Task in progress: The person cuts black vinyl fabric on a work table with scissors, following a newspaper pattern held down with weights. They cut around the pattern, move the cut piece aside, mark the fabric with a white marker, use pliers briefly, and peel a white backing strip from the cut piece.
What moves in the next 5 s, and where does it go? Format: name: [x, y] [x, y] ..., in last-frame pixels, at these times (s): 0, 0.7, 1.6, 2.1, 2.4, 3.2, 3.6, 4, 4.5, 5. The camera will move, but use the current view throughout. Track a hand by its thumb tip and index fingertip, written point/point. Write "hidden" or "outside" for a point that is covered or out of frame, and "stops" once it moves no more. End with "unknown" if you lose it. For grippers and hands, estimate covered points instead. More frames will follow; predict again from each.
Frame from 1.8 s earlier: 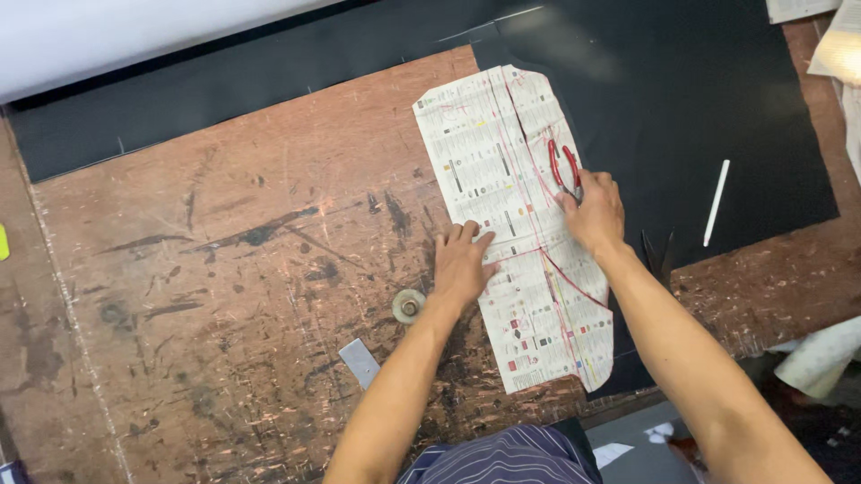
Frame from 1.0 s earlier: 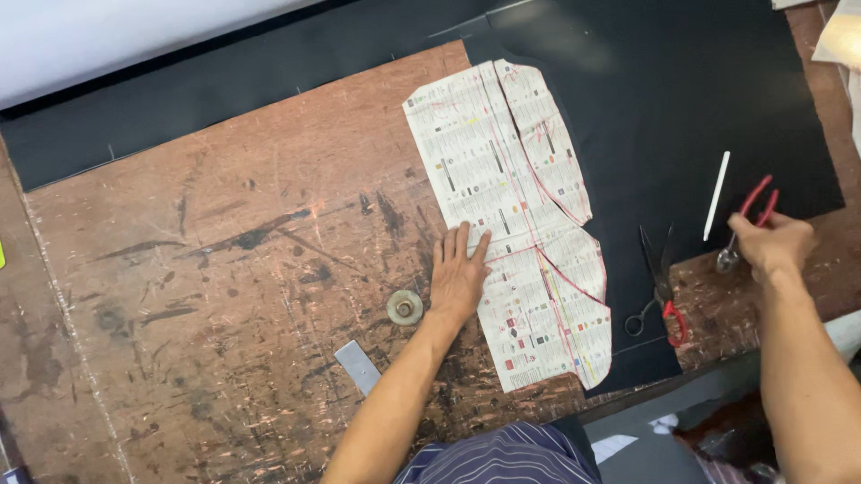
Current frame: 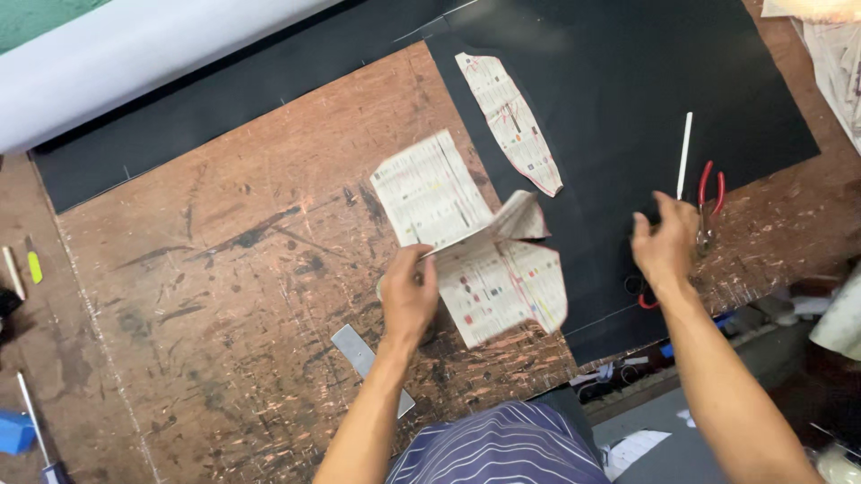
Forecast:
large newspaper pattern: [471, 249] [344, 322] [371, 333] [435, 335] [505, 301] [696, 247] [688, 274] [699, 255] outside outside
small narrow newspaper pattern: [510, 122] [527, 178] [548, 227] [551, 231] [568, 228] [713, 192] [606, 242] hidden hidden hidden
left hand: [430, 259]/[429, 248] [297, 394]/[294, 387] [354, 373]/[344, 370] [448, 372]/[424, 340] [518, 337]/[494, 304] [703, 330]/[715, 301] [714, 335]/[716, 325] [707, 330]/[716, 323] outside outside
right hand: [635, 214]/[655, 189] [546, 293]/[544, 270] [586, 317]/[587, 309] [569, 292]/[601, 259] [608, 278]/[631, 230] [827, 185]/[817, 167] [716, 250]/[691, 214] [683, 290]/[672, 257] outside outside

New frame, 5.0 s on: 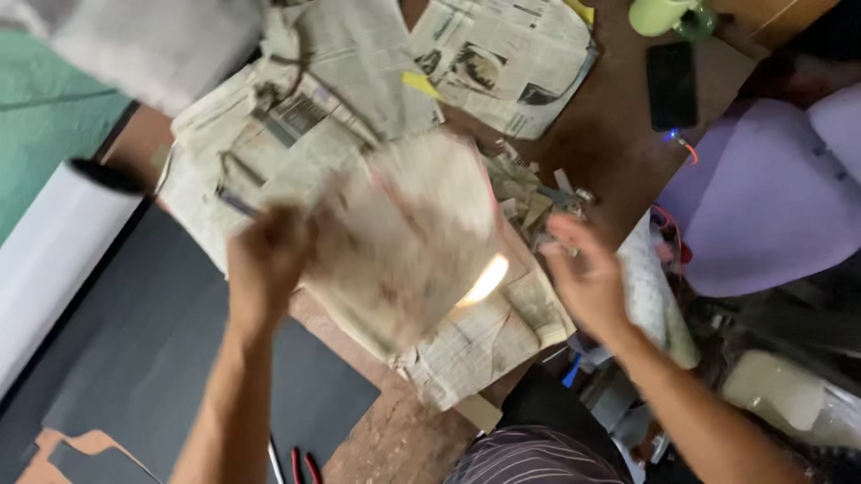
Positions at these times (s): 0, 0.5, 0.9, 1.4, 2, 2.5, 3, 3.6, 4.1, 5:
red-handled pliers: [305, 469] [305, 469] [305, 469] [305, 469] [305, 469] [305, 469] [305, 469] outside [364, 380] [396, 401]
large newspaper pattern: [401, 242] [393, 21] outside [484, 30] hidden hidden [393, 202] stops
left hand: [299, 223]/[308, 233] outside [492, 35]/outside [545, 110]/[522, 75] outside outside unknown
right hand: [552, 246]/[557, 215] [647, 246]/[647, 229] [647, 233]/[649, 214] [654, 247]/[657, 233] [473, 218]/[470, 209] outside [451, 440]/[451, 419] outside [323, 437]/[321, 434] [351, 470]/[347, 458]

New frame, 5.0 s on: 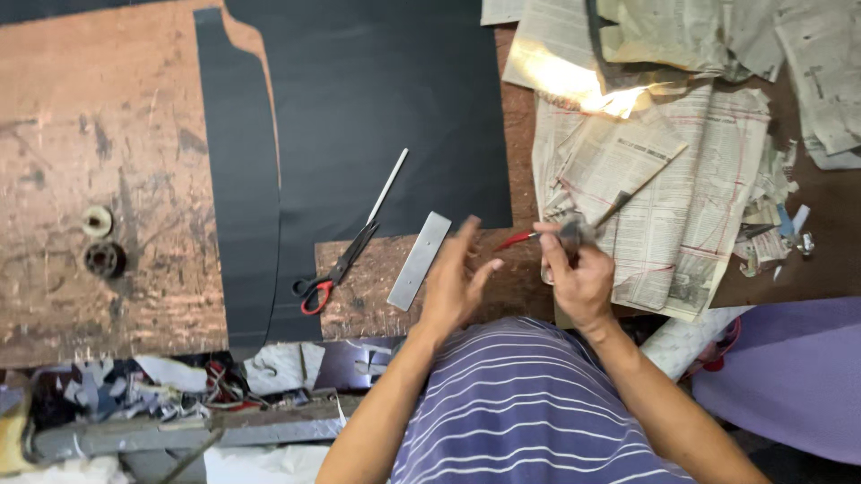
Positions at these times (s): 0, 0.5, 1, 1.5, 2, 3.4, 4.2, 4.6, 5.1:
red-handled pliers: [552, 239] [549, 260] [550, 247] [547, 249] [550, 247] [579, 259] [587, 235] [612, 234] [620, 241]
left hand: [491, 263]/[474, 230] [449, 271]/[432, 244] [503, 275]/[505, 264] [502, 284]/[515, 289] [500, 269]/[502, 262] [546, 287]/[560, 286] [525, 266]/[532, 253] [527, 260]/[533, 250] [552, 264]/[549, 247]
right hand: [543, 242]/[534, 233] [534, 262]/[534, 253] [546, 241]/[532, 242] [540, 247]/[534, 252] [540, 248]/[539, 256] [575, 253]/[578, 267] [594, 222]/[599, 248] [611, 223]/[609, 240] [608, 237]/[599, 247]

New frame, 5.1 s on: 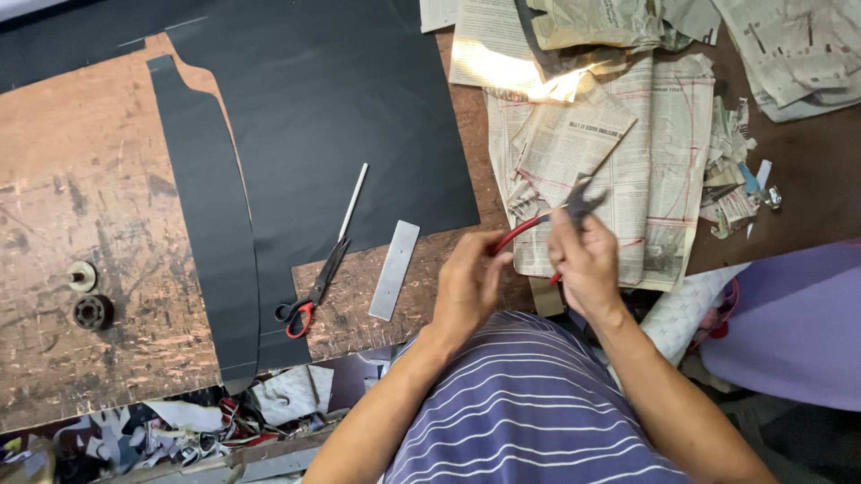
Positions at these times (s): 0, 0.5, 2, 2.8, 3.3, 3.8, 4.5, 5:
red-handled pliers: [561, 221] [522, 236] [718, 192] hidden hidden hidden hidden hidden
white marker pencil: [352, 202] [352, 202] [352, 202] [336, 195] [316, 207] [283, 314] [205, 319] [228, 338]
curved black vinyl piece: [213, 222] [213, 222] [213, 222] [196, 218] [35, 278] [98, 179] [145, 251] [173, 252]
left hand: [504, 253]/[499, 237] [488, 235]/[500, 256] [386, 302]/[385, 297] [226, 361]/[229, 373] outside outside [156, 296]/[151, 277] [128, 165]/[88, 117]
right hand: [556, 218]/[551, 230] [514, 236]/[508, 244] [534, 195]/[526, 185] [332, 188]/[347, 198] [309, 209]/[317, 201] [284, 304]/[291, 298] [212, 313]/[219, 302] [236, 331]/[243, 320]

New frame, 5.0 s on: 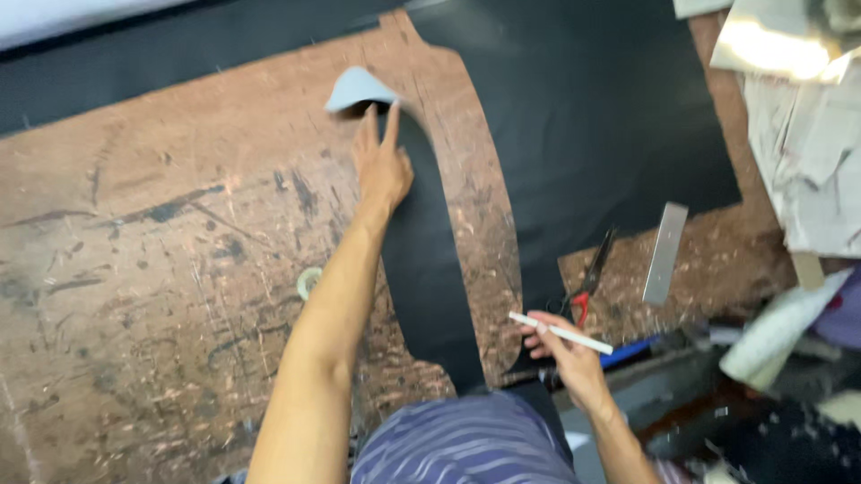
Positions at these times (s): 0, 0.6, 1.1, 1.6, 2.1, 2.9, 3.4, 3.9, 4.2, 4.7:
white marker pencil: [561, 332] [535, 328] [492, 364] [478, 371] [483, 366] [505, 363] [667, 324] [716, 270] [802, 234] outside
flat metal ruler: [665, 253] [665, 253] [665, 253] [665, 253] [665, 253] [665, 253] [664, 255] [673, 242] [732, 213] [784, 178]
pale round metal weight: [309, 282] [309, 282] [309, 282] [309, 282] [309, 282] [309, 282] [309, 282] [326, 284] [380, 288] [744, 229]
dark round metal weight: [336, 321] [336, 321] [336, 321] [336, 321] [336, 321] [336, 321] [328, 308] [320, 295] [378, 302] hidden
curved black vinyl piece: [420, 249] [413, 216] [408, 201] stops
left hand: [402, 150]/[383, 95] [450, 325]/[435, 279] [462, 368]/[443, 307] [457, 368]/[443, 304] [459, 368]/[443, 305] [459, 371]/[443, 308] [348, 297]/[305, 283] [334, 285]/[316, 281] [401, 278]/[393, 286] [763, 231]/[755, 225]
right hand: [542, 327]/[529, 316] [517, 314]/[503, 306] [475, 355]/[465, 341] [466, 362]/[456, 350] [470, 349]/[461, 340] [495, 335]/[488, 321] [641, 292]/[657, 279] [657, 260]/[694, 232] [723, 232]/[760, 205] [781, 194]/[808, 168]

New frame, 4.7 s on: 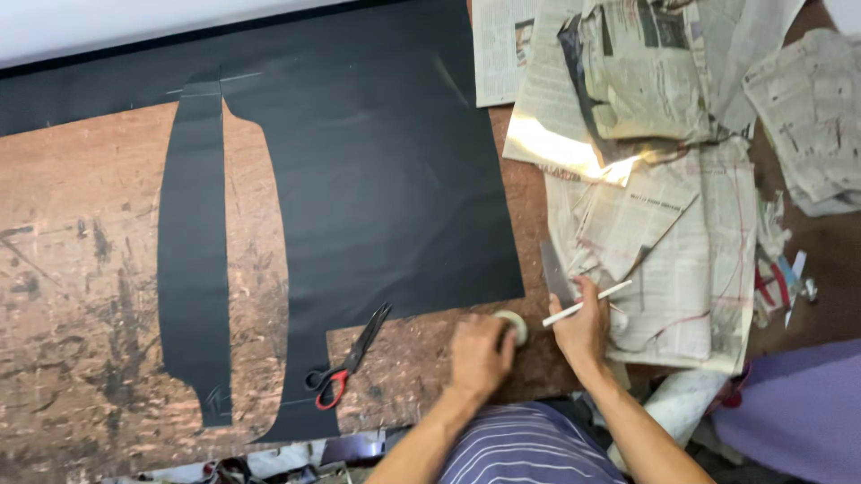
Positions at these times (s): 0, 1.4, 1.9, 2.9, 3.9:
red and black scissors: [347, 363] [347, 363] [345, 350] [561, 277] hidden
white marker pencil: [587, 304] [540, 45] [530, 144] [520, 176] [520, 176]
pale round metal weight: [510, 327] hidden [556, 186] stops
stack of folded newspapers: [626, 81] [641, 40] [613, 86] stops
left hand: [509, 334]/[503, 327] [575, 194]/[558, 172] [391, 315]/[366, 294] [498, 328]/[486, 304] [210, 371]/[169, 360]
right hand: [550, 296]/[574, 273] [532, 95]/[531, 61] [545, 127]/[536, 117] [545, 266]/[540, 266] [492, 139]/[510, 129]

